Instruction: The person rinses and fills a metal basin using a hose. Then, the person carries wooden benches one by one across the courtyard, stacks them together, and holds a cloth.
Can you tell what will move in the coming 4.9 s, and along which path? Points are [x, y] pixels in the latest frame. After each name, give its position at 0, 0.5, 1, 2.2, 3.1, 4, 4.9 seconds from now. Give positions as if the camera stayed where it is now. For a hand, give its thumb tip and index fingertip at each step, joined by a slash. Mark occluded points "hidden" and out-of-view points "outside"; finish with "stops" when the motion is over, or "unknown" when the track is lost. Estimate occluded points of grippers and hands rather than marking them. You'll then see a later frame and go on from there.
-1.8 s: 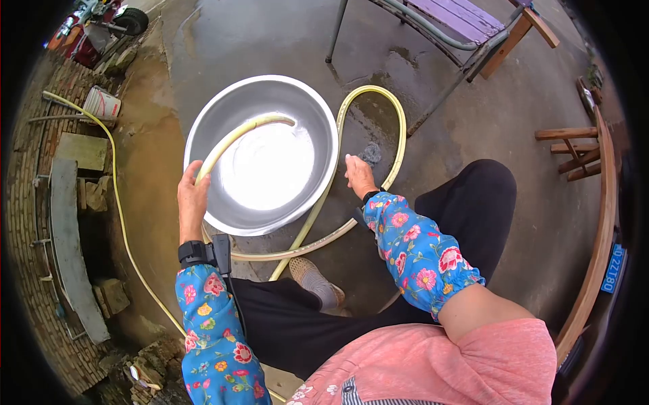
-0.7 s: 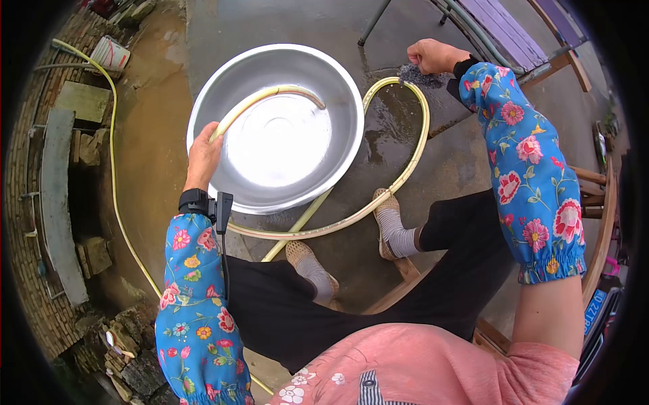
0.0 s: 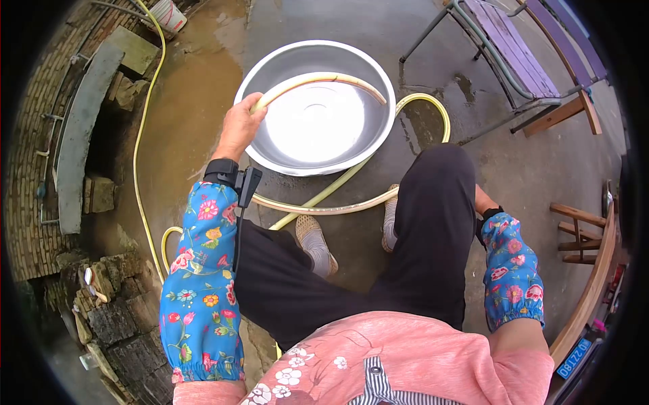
yellow water hose: [266, 99] [288, 101] [244, 109] [271, 76] [267, 86] [267, 86] hidden
left hand: [265, 111]/[263, 99] [275, 113]/[266, 94] [245, 127]/[220, 108] [267, 97]/[244, 78] unknown
right hand: [456, 189]/[456, 185] [521, 141]/[519, 131] [427, 109]/[420, 101] [497, 338]/[499, 329] unknown

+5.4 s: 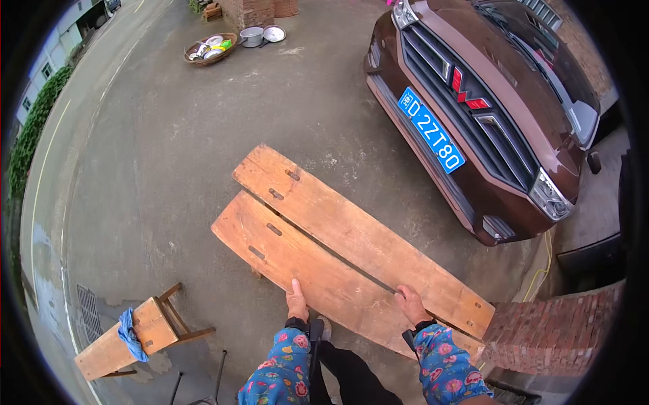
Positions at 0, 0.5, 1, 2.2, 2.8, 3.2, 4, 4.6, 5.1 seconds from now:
long wooden bench with white stain: [337, 290] [317, 307] [307, 303] [220, 257] [219, 159] [232, 113] [248, 47] [270, 35] [281, 17]
left hand: [292, 280]/[295, 280] [281, 300]/[284, 296] [279, 307]/[283, 303] [137, 257]/[159, 259] [150, 138]/[165, 149] [183, 83]/[191, 100] [216, 27]/[213, 41] [250, 14]/[246, 25] outside/[268, 1]
right hand: [396, 297]/[398, 290] [408, 307]/[406, 314] [412, 325]/[416, 332] [351, 323]/[376, 335] [280, 192]/[311, 231] [256, 121]/[274, 155] [234, 41]/[241, 53] [266, 24]/[269, 34] [267, 14]/[268, 23]

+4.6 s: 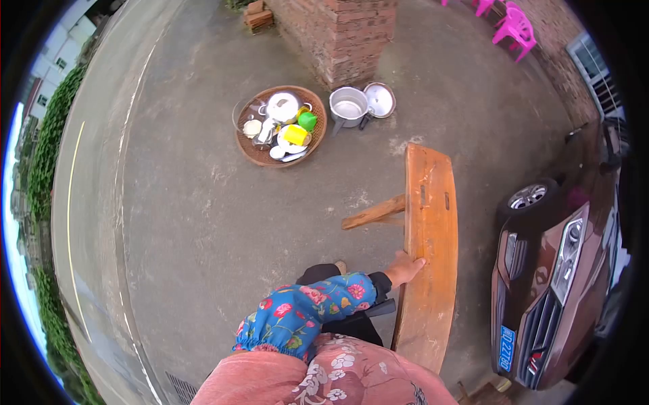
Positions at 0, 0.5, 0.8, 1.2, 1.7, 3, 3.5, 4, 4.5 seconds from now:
long wooden bench with white stain: [432, 263] [443, 195] [473, 154] [486, 113] [480, 63] outside outside outside outside
left hand: [422, 259]/[404, 259] [448, 143]/[442, 152] [473, 104]/[469, 112] [489, 64]/[484, 70] [476, 27]/[471, 33] outside outside outside outside
right hand: [445, 364]/[441, 366] [455, 312]/[447, 321] [497, 220]/[486, 235] [519, 165]/[510, 180] [519, 80]/[517, 93] outside outside outside/[453, 3] [458, 8]/[459, 17]

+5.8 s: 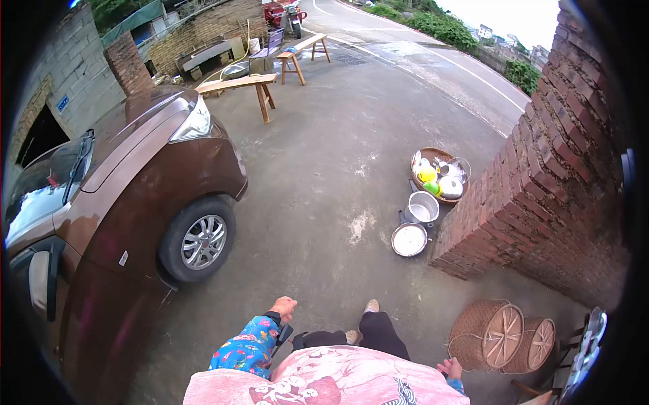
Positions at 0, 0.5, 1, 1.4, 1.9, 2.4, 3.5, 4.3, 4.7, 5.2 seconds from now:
long wooden bench: [235, 82] [235, 82] [235, 82] [235, 82] [235, 82] [235, 82] [222, 85] [226, 91] [242, 84] [268, 73]
left hand: [297, 303]/[294, 305] [286, 235]/[285, 241] [275, 191]/[274, 198] [277, 133]/[277, 137] [257, 110]/[257, 114] [234, 99]/[235, 103] [209, 88]/[209, 92] [203, 85]/[207, 89] unknown
right hand: [455, 357]/[449, 360] [445, 255]/[445, 260] [360, 139]/[360, 142] [368, 125]/[369, 128] [335, 100]/[335, 103] [275, 80]/[276, 82] [241, 72]/[243, 73] [240, 76]/[243, 79] unknown

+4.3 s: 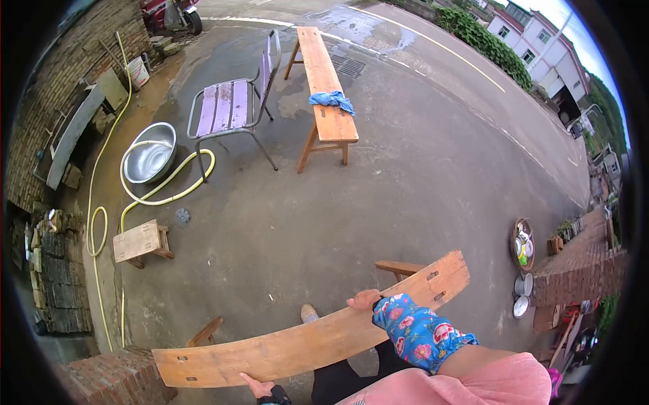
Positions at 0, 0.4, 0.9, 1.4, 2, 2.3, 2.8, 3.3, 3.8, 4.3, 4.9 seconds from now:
long wooden bench: [314, 342] [403, 334] [495, 306] [531, 308] [552, 334] [556, 344] [553, 369] [538, 398] outside [538, 402] [560, 367]

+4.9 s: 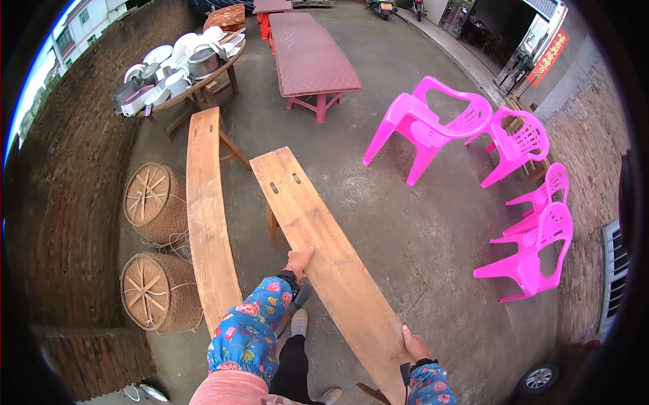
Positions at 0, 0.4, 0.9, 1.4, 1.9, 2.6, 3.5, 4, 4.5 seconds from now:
long wooden bench: [340, 273] [303, 215] [293, 226] [303, 272] [257, 321] [234, 370] hidden hidden hidden
left hand: [311, 247]/[307, 254] [281, 189]/[274, 190] [301, 301]/[294, 311] [341, 360]/[340, 361] [283, 376]/[275, 379] outside unknown
right hand: [406, 327]/[405, 338] [351, 264]/[353, 279] [376, 325]/[378, 326] [376, 361]/[377, 363] [319, 375]/[317, 381] outside outside unknown

